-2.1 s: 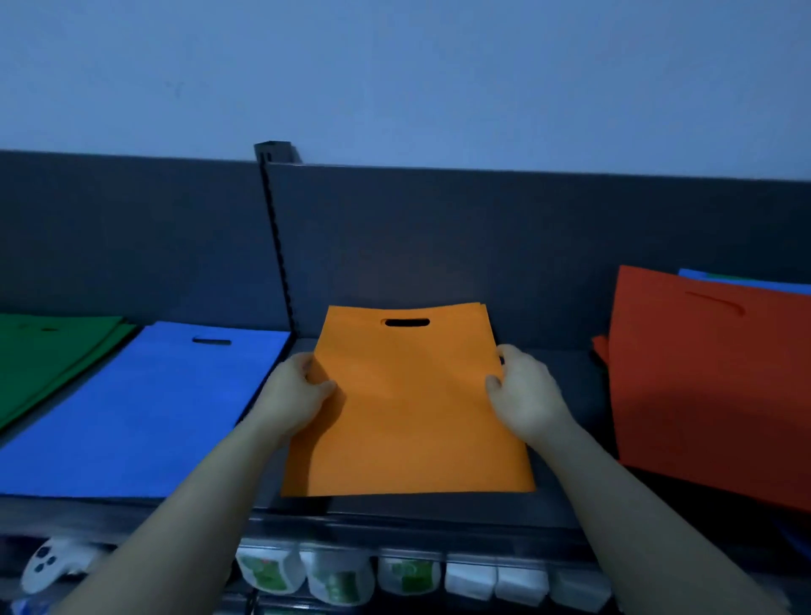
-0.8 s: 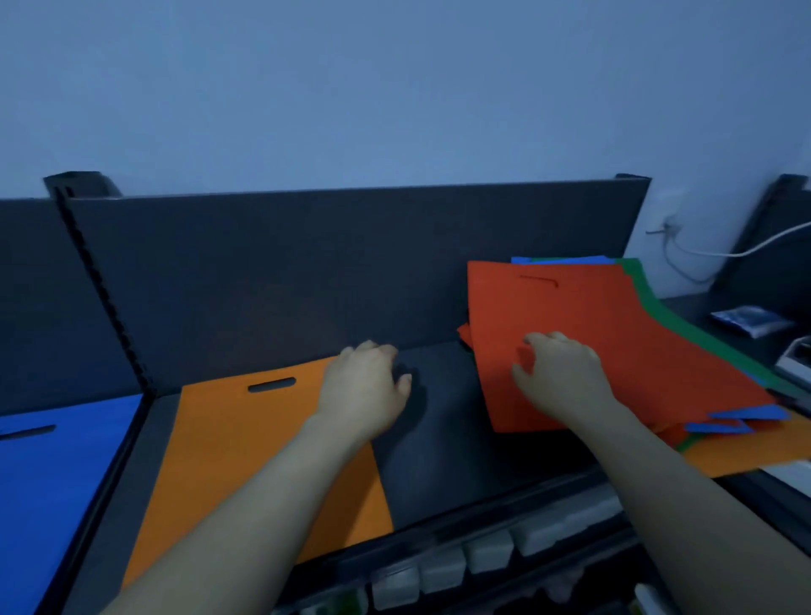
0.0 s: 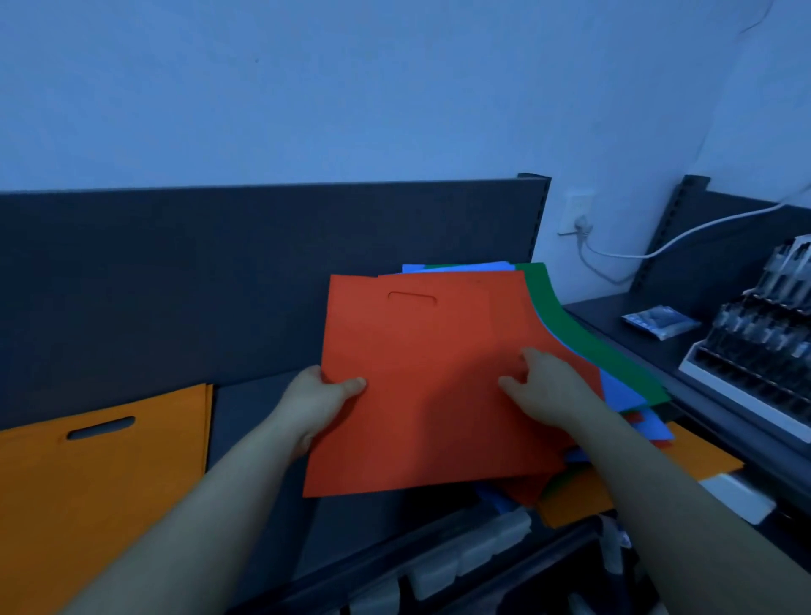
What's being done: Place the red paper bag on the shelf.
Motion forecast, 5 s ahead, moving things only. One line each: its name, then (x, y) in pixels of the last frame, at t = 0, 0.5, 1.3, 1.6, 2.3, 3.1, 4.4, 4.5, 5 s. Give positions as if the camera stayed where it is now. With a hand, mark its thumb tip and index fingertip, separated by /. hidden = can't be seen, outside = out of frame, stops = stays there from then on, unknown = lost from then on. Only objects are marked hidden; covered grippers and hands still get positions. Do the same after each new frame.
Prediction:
orange bag with cut-out handle: (89, 507) (89, 507) (89, 507) (89, 507) (89, 507) (89, 507) (89, 507) (89, 507) (57, 535)
bunch of red bags: (437, 380) (440, 391) (451, 383) (454, 397) (400, 378) outside (189, 499) (208, 494) (205, 497)
left hand: (367, 377)/(352, 374) (364, 393)/(353, 388) (358, 390)/(362, 379) (371, 395)/(373, 380) (319, 370)/(307, 342) outside (136, 474)/(144, 445) (136, 474)/(152, 457) outside

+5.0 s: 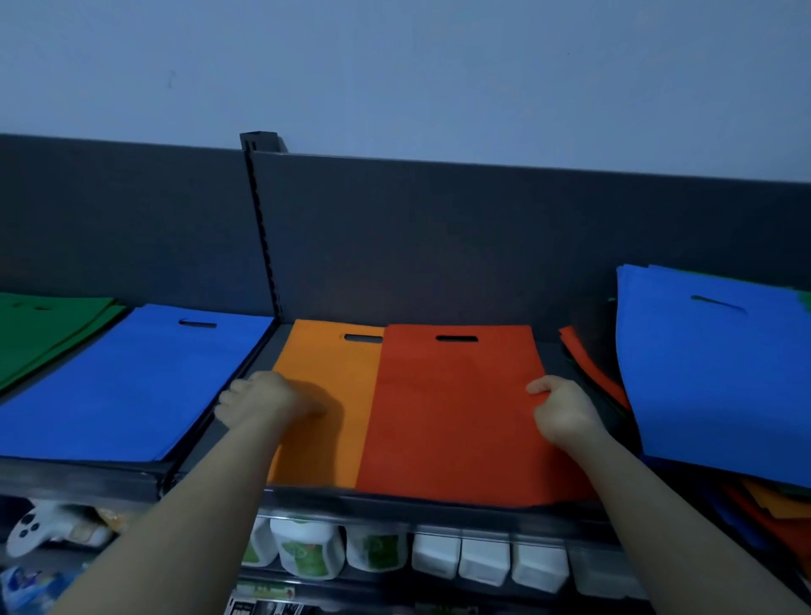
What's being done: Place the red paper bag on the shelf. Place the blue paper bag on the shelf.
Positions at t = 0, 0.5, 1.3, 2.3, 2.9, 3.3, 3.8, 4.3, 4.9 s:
orange bag with cut-out handle: (336, 399) (293, 377) (103, 343) outside outside outside outside outside outside
bunch of red bags: (463, 408) (440, 400) (370, 401) (349, 391) stops
left hand: (323, 403)/(264, 389) (232, 355)/(244, 342) outside outside outside outside outside outside outside
right hand: (550, 407)/(527, 386) (528, 400)/(508, 372) (429, 404)/(429, 382) outside outside outside outside outside outside

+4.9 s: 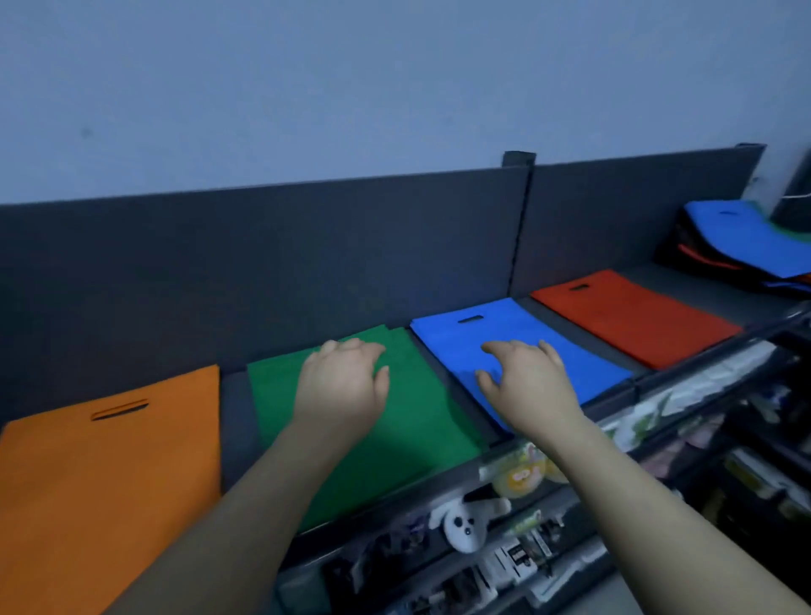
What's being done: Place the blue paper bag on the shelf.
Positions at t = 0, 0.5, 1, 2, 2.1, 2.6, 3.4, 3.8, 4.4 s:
bunch of blue bags: (754, 235) (754, 235) (754, 235) (754, 235) (806, 228) (787, 237) (788, 246) (774, 231) (676, 277)
left hand: (386, 357)/(383, 335) (614, 319)/(597, 301) (695, 275)/(677, 263) (736, 254)/(725, 263) (740, 256)/(728, 266) (732, 253)/(721, 253) (730, 253)/(718, 243) (723, 237)/(716, 220) (625, 288)/(606, 275)
right hand: (481, 365)/(484, 341) (709, 333)/(701, 314) (783, 293)/(776, 280) (785, 257)/(783, 257) (780, 258)/(774, 257) (779, 257)/(776, 246) (792, 249)/(791, 244) (776, 235)/(765, 236) (678, 253)/(672, 246)

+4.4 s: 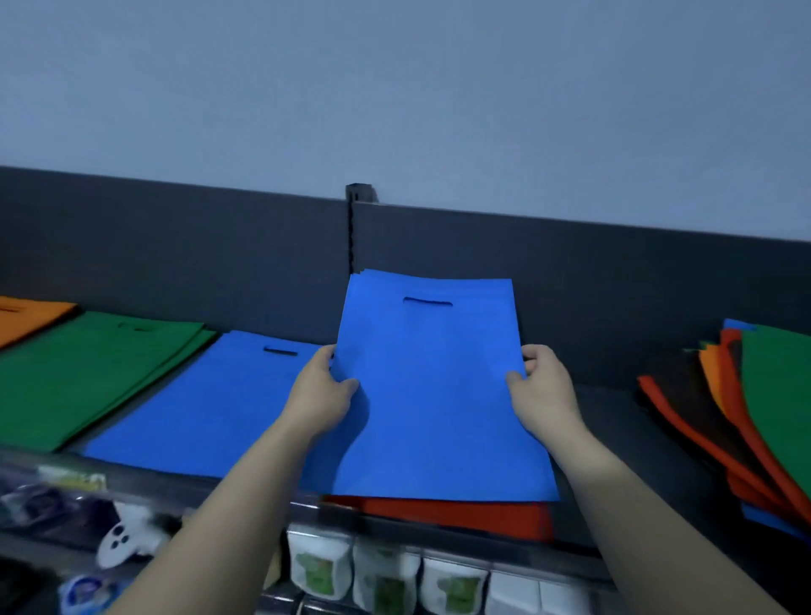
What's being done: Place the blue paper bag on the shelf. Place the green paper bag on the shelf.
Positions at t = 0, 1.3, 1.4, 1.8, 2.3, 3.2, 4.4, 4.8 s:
bunch of blue bags: (431, 391) (228, 405) stops
bunch of green bags: (781, 399) (781, 399) (781, 399) (781, 399) (781, 399) outside (763, 433) (734, 443)
left hand: (351, 374)/(348, 349) (235, 355)/(245, 338) (270, 348)/(279, 332) (443, 356)/(448, 334) (700, 409)/(689, 404) (733, 442)/(715, 425) (698, 430)/(682, 405) (667, 437)/(649, 413)
right hand: (515, 368)/(513, 355) (350, 380)/(359, 363) (374, 377)/(383, 362) (556, 387)/(565, 365) outside outside outside outside

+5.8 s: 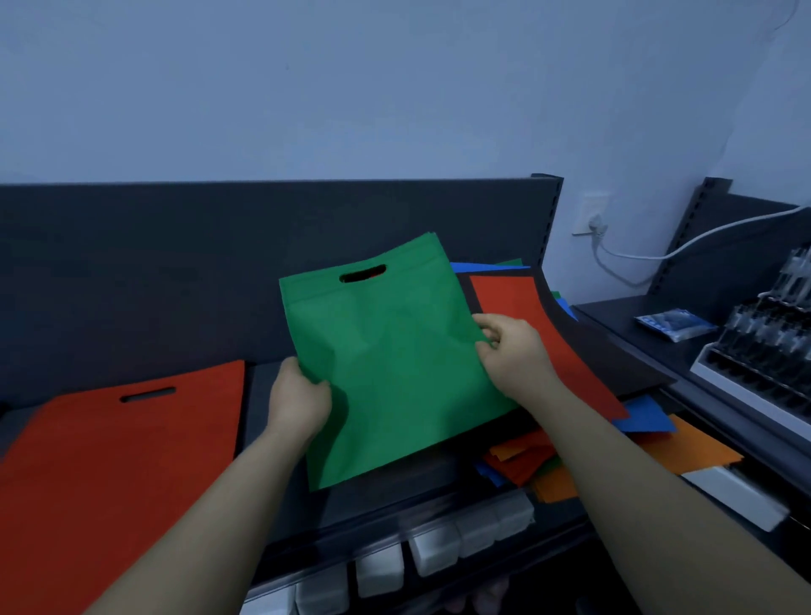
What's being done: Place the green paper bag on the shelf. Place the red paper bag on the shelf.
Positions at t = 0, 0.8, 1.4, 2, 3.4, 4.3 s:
bunch of green bags: (390, 361) outside outside outside hidden hidden
left hand: (325, 380)/(319, 365) outside unknown
right hand: (485, 343)/(472, 316) (138, 375)/(135, 342) outside outside outside (321, 492)/(347, 452)

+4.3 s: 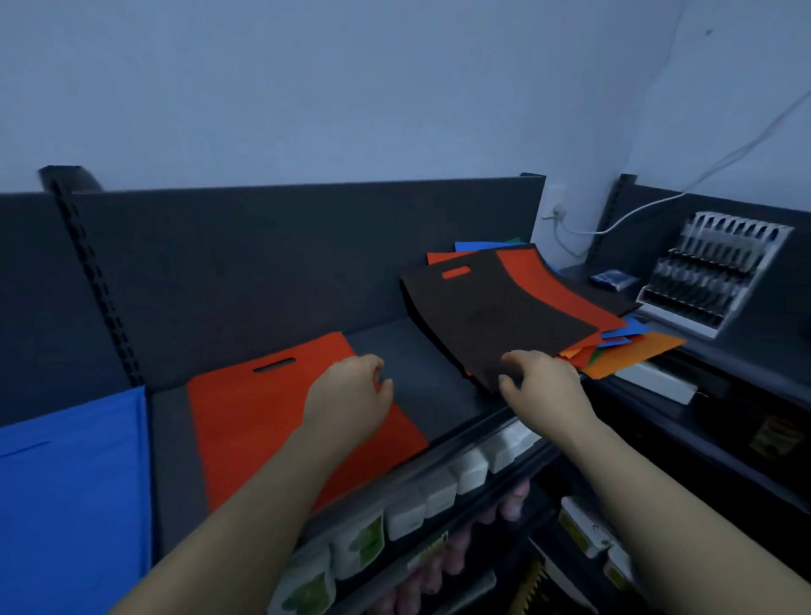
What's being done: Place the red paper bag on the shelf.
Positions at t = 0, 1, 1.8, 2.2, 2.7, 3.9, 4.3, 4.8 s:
dark brown bag with cut-out handle: (488, 317) (484, 319) (422, 330) (404, 354) (439, 363) (448, 338) stops
bunch of red bags: (551, 289) (551, 289) (531, 298) (545, 296) (550, 294) (520, 307) (511, 319) (501, 302)
left hand: (386, 373)/(379, 365) (448, 328)/(441, 325) (350, 352)/(341, 347) (325, 370)/(301, 368) (359, 376)/(343, 375) (490, 330)/(476, 325) (480, 322)/(464, 319) (456, 308)/(446, 302)
right hand: (505, 374)/(502, 355) (524, 313)/(517, 307) (499, 329)/(496, 310) (495, 320)/(499, 311) (490, 323)/(503, 317) (522, 320)/(515, 316) (541, 315)/(546, 302) (534, 293)/(541, 299)

